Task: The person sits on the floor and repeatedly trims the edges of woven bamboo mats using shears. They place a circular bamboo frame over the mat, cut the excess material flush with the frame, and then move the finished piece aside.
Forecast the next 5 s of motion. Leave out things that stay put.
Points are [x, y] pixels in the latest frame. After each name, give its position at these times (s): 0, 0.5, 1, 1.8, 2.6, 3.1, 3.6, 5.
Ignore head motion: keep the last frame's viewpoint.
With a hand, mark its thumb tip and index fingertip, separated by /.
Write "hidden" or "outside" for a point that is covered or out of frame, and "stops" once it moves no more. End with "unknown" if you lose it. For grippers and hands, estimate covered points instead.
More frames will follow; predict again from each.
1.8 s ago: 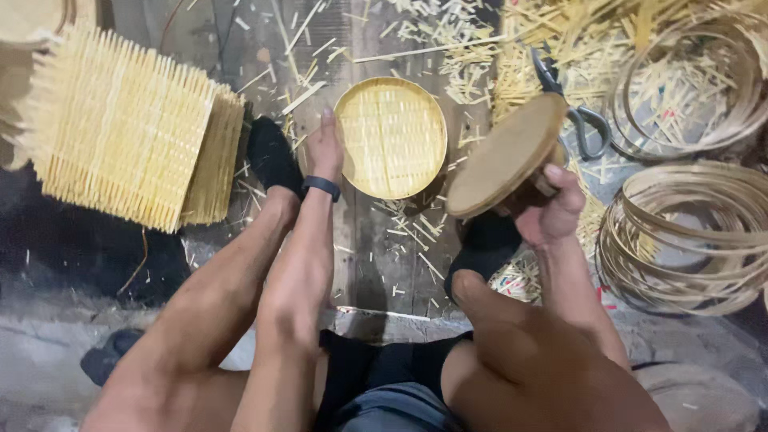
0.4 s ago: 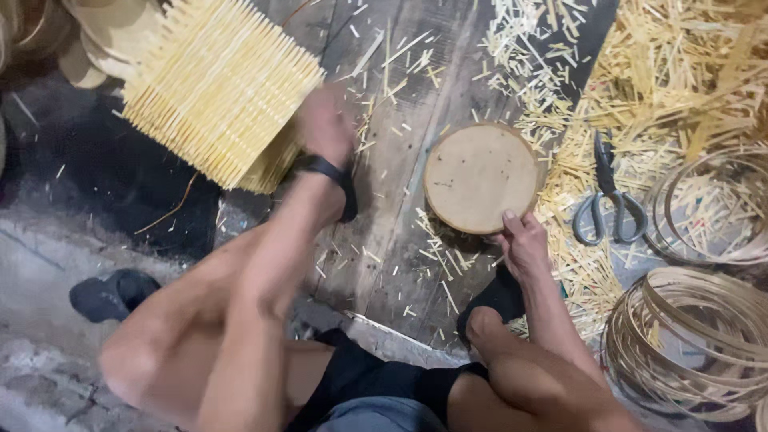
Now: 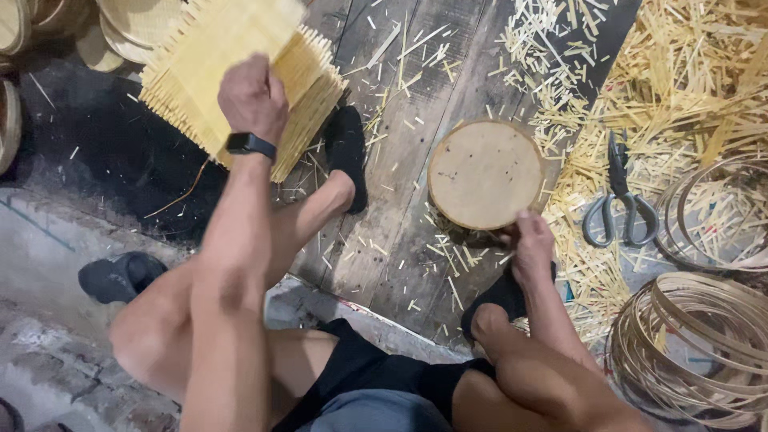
square woven bamboo mat: [226, 60] [497, 173] [486, 168] [503, 183] stops
thin bamboo hoop: hidden hidden hidden outside [596, 201] [544, 174] [516, 154] [492, 182]
left hand: [269, 70]/[267, 75] [470, 235]/[480, 211] [429, 162]/[422, 155] [395, 135]/[377, 120] [508, 147]/[527, 161] [463, 125]/[489, 135] [439, 131]/[452, 122] [437, 165]/[434, 157]
right hand: [523, 211]/[517, 210] [536, 199]/[543, 188] [540, 197]/[554, 194] [759, 233]/[755, 231] [759, 179]/[696, 201] [663, 176]/[625, 180] [591, 179]/[600, 172] [549, 200]/[553, 198]

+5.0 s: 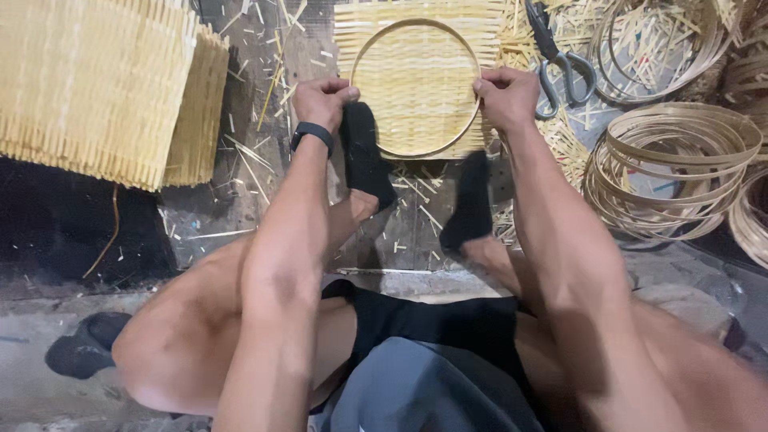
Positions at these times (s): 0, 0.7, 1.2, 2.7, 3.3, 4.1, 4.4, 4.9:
round wooden mold with handle: hidden hidden hidden hidden [448, 76] [424, 52] [432, 69] [446, 71]
square woven bamboo mat: [416, 78] [422, 72] [414, 82] [422, 100] [438, 80] [416, 66] [427, 85] [433, 87]
thin bamboo hoop: [415, 89] [421, 84] [414, 87] [422, 100] [438, 80] [420, 61] [427, 79] [433, 81]
metal shears: [556, 64] [556, 64] [556, 64] [556, 64] [556, 64] [556, 64] [556, 64] [540, 79]
left hand: [353, 93]/[346, 86] [412, 17]/[406, 10] [412, 9]/[406, 15] [365, 64]/[345, 66] [428, 124]/[442, 113] [320, 70]/[313, 52] [420, 84]/[399, 38] [452, 112]/[446, 37]
right hand: [477, 83]/[479, 80] [381, 154]/[382, 103] [432, 12]/[432, 1] outside [553, 99]/[566, 68] [394, 119]/[405, 35] [438, 100]/[449, 44] [536, 112]/[545, 104]

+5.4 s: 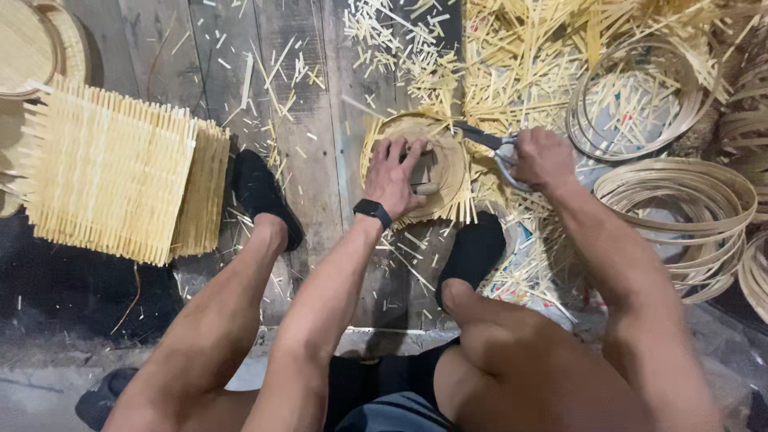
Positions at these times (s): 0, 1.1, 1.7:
metal shears: [500, 148] [478, 138] [468, 139]
left hand: [424, 200]/[422, 141] [405, 180]/[404, 136] [427, 196]/[430, 157]
right hand: [503, 159]/[525, 148] [495, 139]/[508, 132] [487, 150]/[511, 128]

